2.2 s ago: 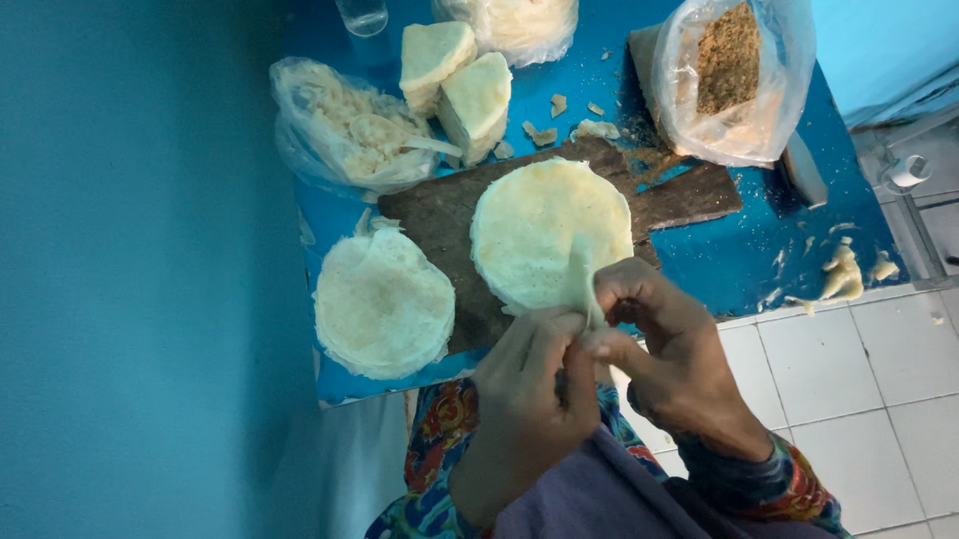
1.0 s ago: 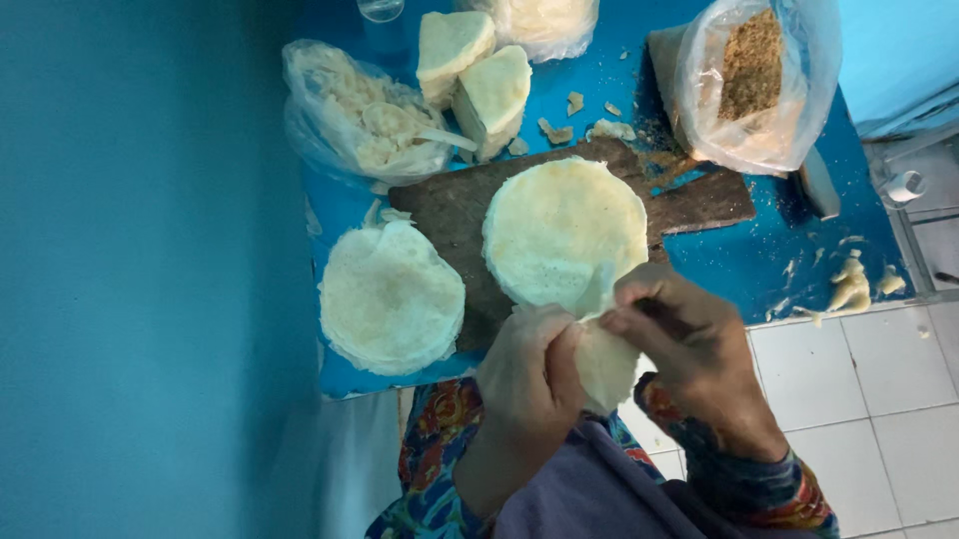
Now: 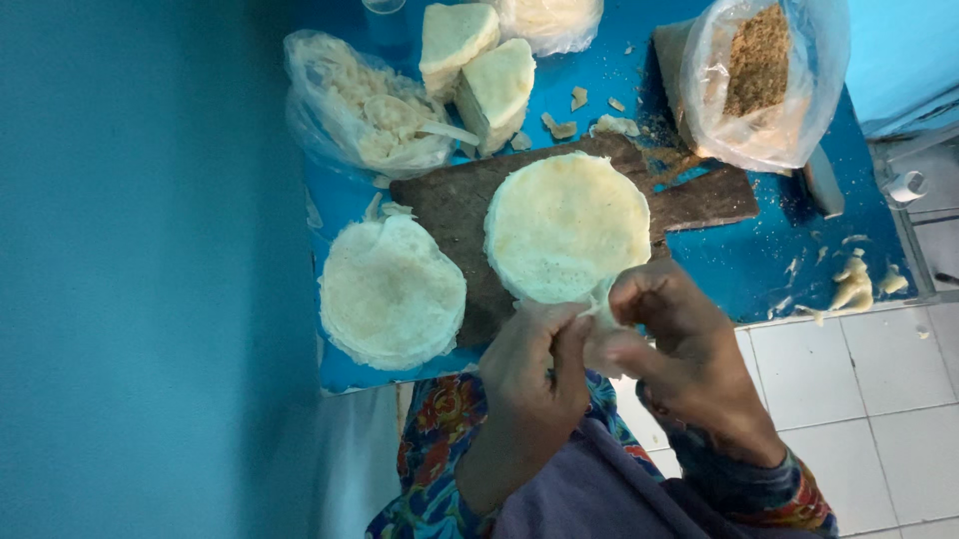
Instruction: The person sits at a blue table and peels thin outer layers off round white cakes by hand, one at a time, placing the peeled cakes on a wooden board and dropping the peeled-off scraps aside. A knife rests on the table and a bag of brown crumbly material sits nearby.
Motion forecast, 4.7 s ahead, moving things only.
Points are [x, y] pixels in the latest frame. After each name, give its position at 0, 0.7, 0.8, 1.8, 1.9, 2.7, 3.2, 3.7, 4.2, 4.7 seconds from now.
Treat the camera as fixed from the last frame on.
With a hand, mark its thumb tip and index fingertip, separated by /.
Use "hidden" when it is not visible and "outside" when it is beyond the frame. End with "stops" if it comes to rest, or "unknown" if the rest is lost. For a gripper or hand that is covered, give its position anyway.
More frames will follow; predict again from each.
thin round pastry wrapper: [602, 317] [606, 321] [604, 322] [609, 331] [609, 331] [600, 337] [601, 346] [599, 339] [600, 334] [594, 229]
torn thin pastry wrapper: [595, 317] [597, 319] [594, 322] [600, 328] [600, 328] [594, 337] [593, 343] [588, 341] [589, 330] [585, 225]
left hand: [581, 320]/[579, 316] [588, 313]/[581, 307] [580, 317]/[576, 316] [594, 330]/[585, 319] [588, 327]/[578, 322] [609, 364]/[587, 325] [585, 334]/[577, 329] [595, 355]/[581, 324] [596, 345]/[591, 343] [575, 219]/[571, 195]
right hand: [612, 343]/[620, 306] [622, 323]/[613, 313] [630, 319]/[621, 311] [634, 327]/[615, 318] [640, 328]/[622, 320] [621, 346]/[615, 330] [632, 359]/[622, 342] [618, 361]/[621, 343] [607, 369]/[625, 342] [606, 220]/[625, 200]

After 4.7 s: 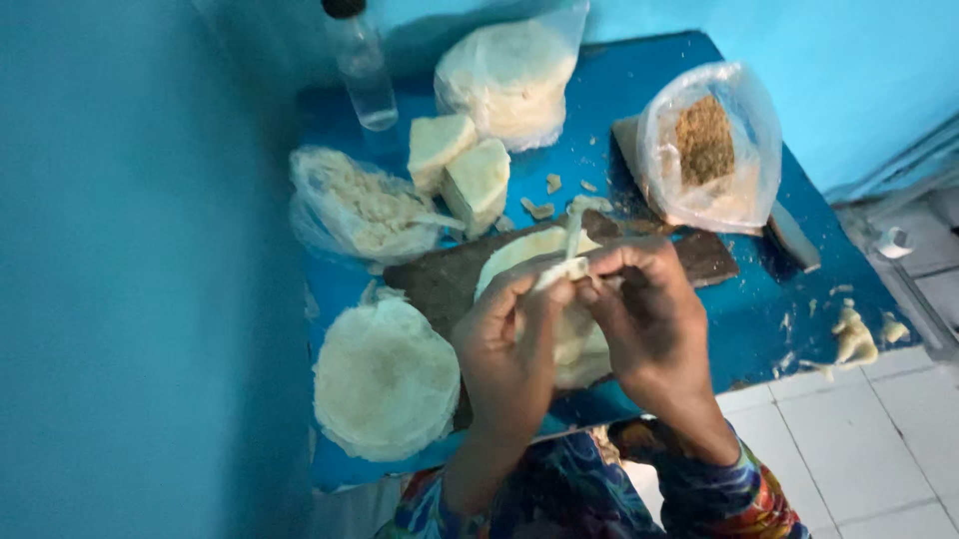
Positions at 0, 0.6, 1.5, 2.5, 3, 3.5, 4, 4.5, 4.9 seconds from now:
thin round pastry wrapper: [577, 299] [573, 298] [574, 315] [581, 316] [584, 318] [574, 311] [584, 318] [595, 316] [572, 315]
torn thin pastry wrapper: [568, 296] [558, 295] [557, 320] [568, 316] [570, 318] [561, 312] [574, 318] [583, 315] [562, 318]
left hand: [556, 291]/[550, 268] [528, 296]/[536, 277] [512, 308]/[527, 303] [553, 311]/[550, 286] [548, 299]/[549, 290] [573, 313]/[558, 291] [560, 308]/[555, 290] [564, 312]/[562, 302] [588, 320]/[566, 286]
right hand: [589, 290]/[603, 269] [592, 282]/[600, 270] [612, 272]/[616, 268] [596, 294]/[598, 282] [613, 295]/[600, 288] [601, 307]/[585, 294] [605, 304]/[592, 302] [581, 328]/[596, 289] [595, 311]/[588, 296]

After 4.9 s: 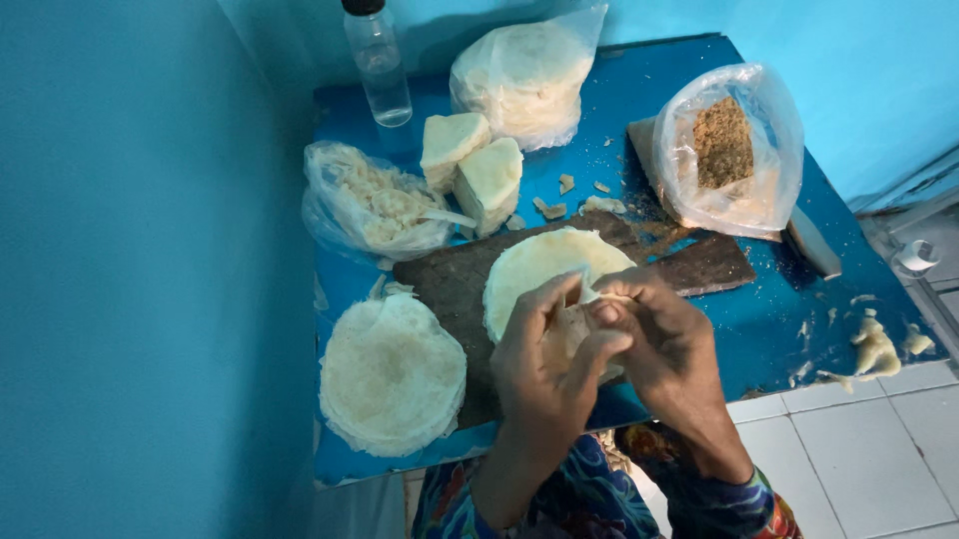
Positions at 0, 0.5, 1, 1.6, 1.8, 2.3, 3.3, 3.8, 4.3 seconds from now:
thin round pastry wrapper: [581, 317] [594, 324] [587, 320] [594, 331] [605, 332] [606, 326] [605, 340] stops
left hand: [597, 322]/[576, 287] [560, 314]/[562, 302] [600, 337]/[573, 294] [551, 313]/[558, 310] [555, 325]/[559, 300] [553, 310]/[556, 310] [577, 312]/[570, 307] [592, 324]/[576, 316] [570, 321]/[570, 309]
right hand: [606, 314]/[599, 299] [593, 337]/[603, 304] [610, 307]/[599, 307] [608, 304]/[609, 304] [620, 303]/[620, 300] [641, 302]/[630, 303] [618, 322]/[603, 314] [625, 317]/[611, 312] [622, 314]/[604, 310]

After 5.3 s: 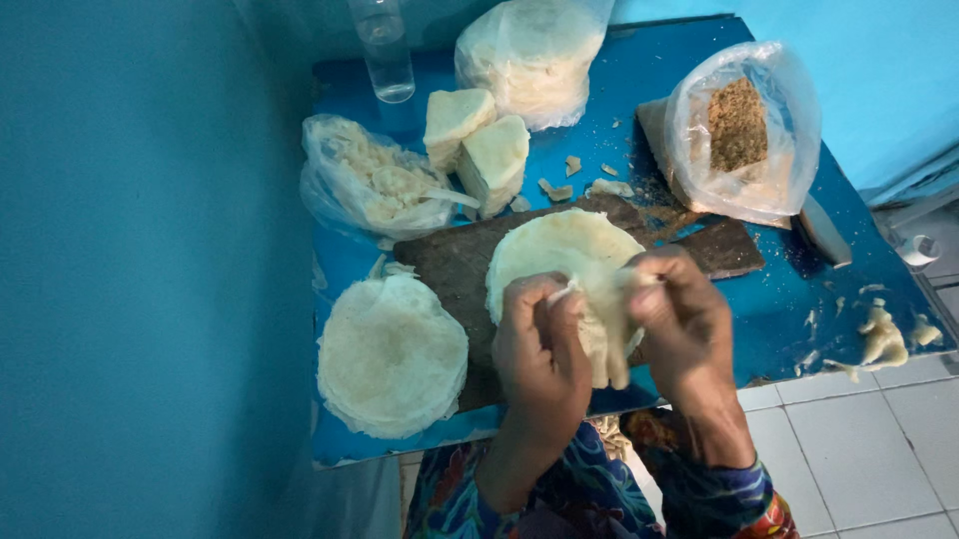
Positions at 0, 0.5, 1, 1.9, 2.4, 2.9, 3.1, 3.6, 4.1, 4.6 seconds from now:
thin round pastry wrapper: [608, 317] [617, 316] [614, 301] [613, 295] [618, 295] [654, 309] [658, 306] [671, 299] [671, 291] [687, 290]
torn thin pastry wrapper: [584, 311] [569, 308] [566, 314] [576, 317] [581, 303] [590, 321] [590, 322] [603, 345] [600, 345] [612, 348]
left hand: [567, 300]/[560, 290] [607, 311]/[594, 287] [587, 307]/[576, 295] [594, 311]/[591, 306] [601, 318]/[585, 296] [590, 328]/[576, 323] [584, 322]/[579, 294] [569, 338]/[585, 334] [620, 376]/[601, 322] [608, 352]/[604, 345]
right hand: [634, 285]/[627, 280] [621, 294]/[622, 279] [628, 305]/[642, 278] [621, 315]/[637, 283] [641, 314]/[667, 293] [685, 266]/[716, 261] [681, 270]/[711, 264] [699, 255]/[722, 250] [704, 240]/[724, 236] [728, 230]/[744, 230]

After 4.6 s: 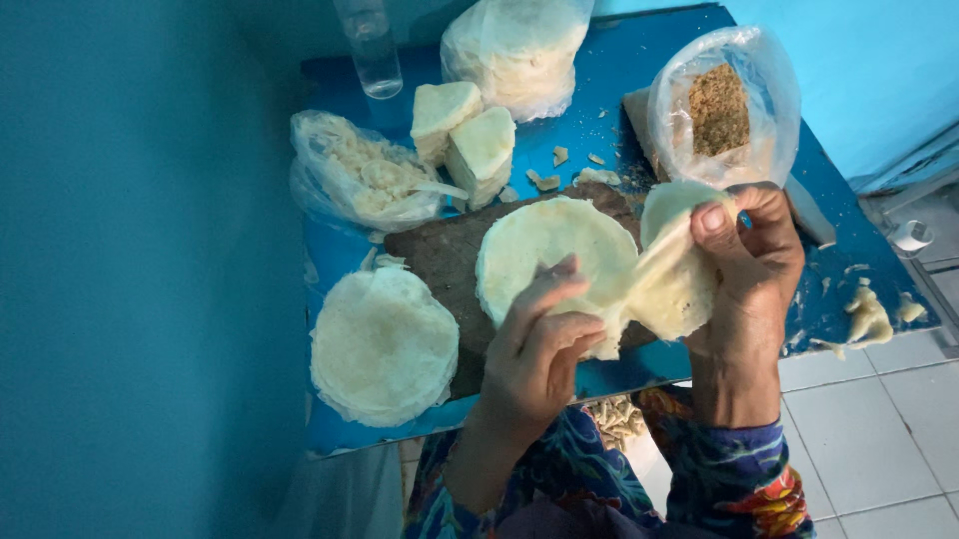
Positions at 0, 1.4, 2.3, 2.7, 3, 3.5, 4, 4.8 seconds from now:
thin round pastry wrapper: [671, 266] [587, 308] [619, 289] [637, 338] [569, 294] [566, 289] [563, 286] [566, 279]
torn thin pastry wrapper: [599, 326] [493, 320] [464, 297] [481, 344] [492, 341] [507, 338] [518, 335] [549, 322]
left hand: [596, 331]/[591, 323] [535, 296]/[545, 292] [524, 263]/[523, 241] [531, 300]/[540, 279] [503, 248]/[494, 248] [488, 246]/[483, 244] [546, 346]/[532, 335] [531, 299]/[539, 272]
right hand: [710, 207]/[726, 207] [652, 241]/[646, 235] [672, 209]/[680, 201] [703, 235]/[704, 228] [589, 215]/[582, 207] [584, 214]/[584, 211] [613, 265]/[620, 232] [613, 310]/[611, 302]

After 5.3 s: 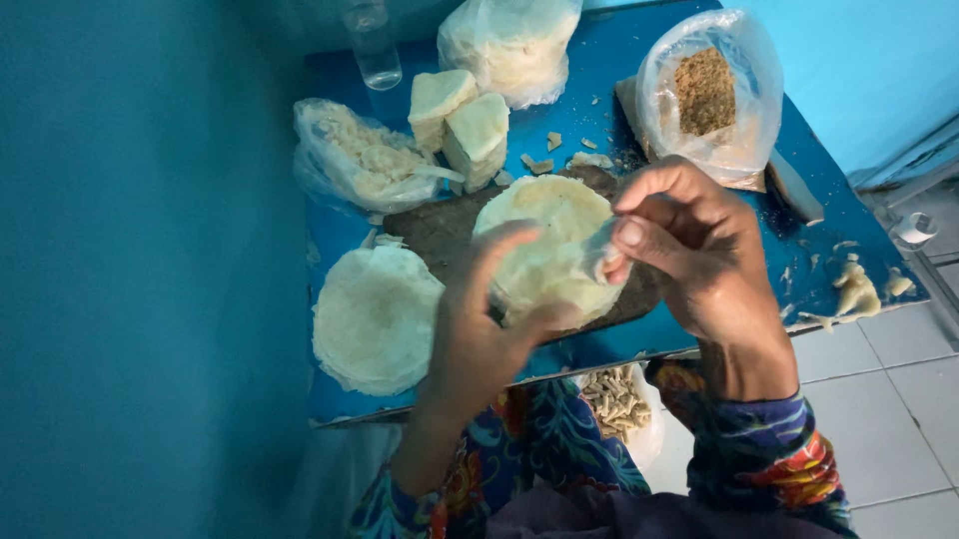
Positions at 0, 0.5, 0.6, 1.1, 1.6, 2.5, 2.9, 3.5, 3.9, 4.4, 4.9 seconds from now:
torn thin pastry wrapper: [596, 258] [542, 285] [546, 290] [555, 275] [577, 278] [580, 238] [590, 239] [553, 252] stops
left hand: [563, 306]/[530, 240] [528, 252]/[554, 258] [518, 239]/[550, 247] [536, 234]/[563, 253] [549, 269]/[557, 275] [537, 217]/[537, 207] [541, 219]/[538, 193] [503, 217]/[494, 194] [503, 226]/[479, 172] [565, 279]/[539, 207] [567, 282]/[532, 212]
right hand: [626, 224]/[626, 207] [585, 291]/[548, 220] [573, 290]/[554, 241] [591, 266]/[583, 228] [630, 208]/[633, 209] [629, 181]/[613, 189] [636, 169]/[617, 182] [567, 191]/[555, 196] [569, 188]/[563, 195] [577, 191]/[576, 183] [585, 207]/[566, 179]

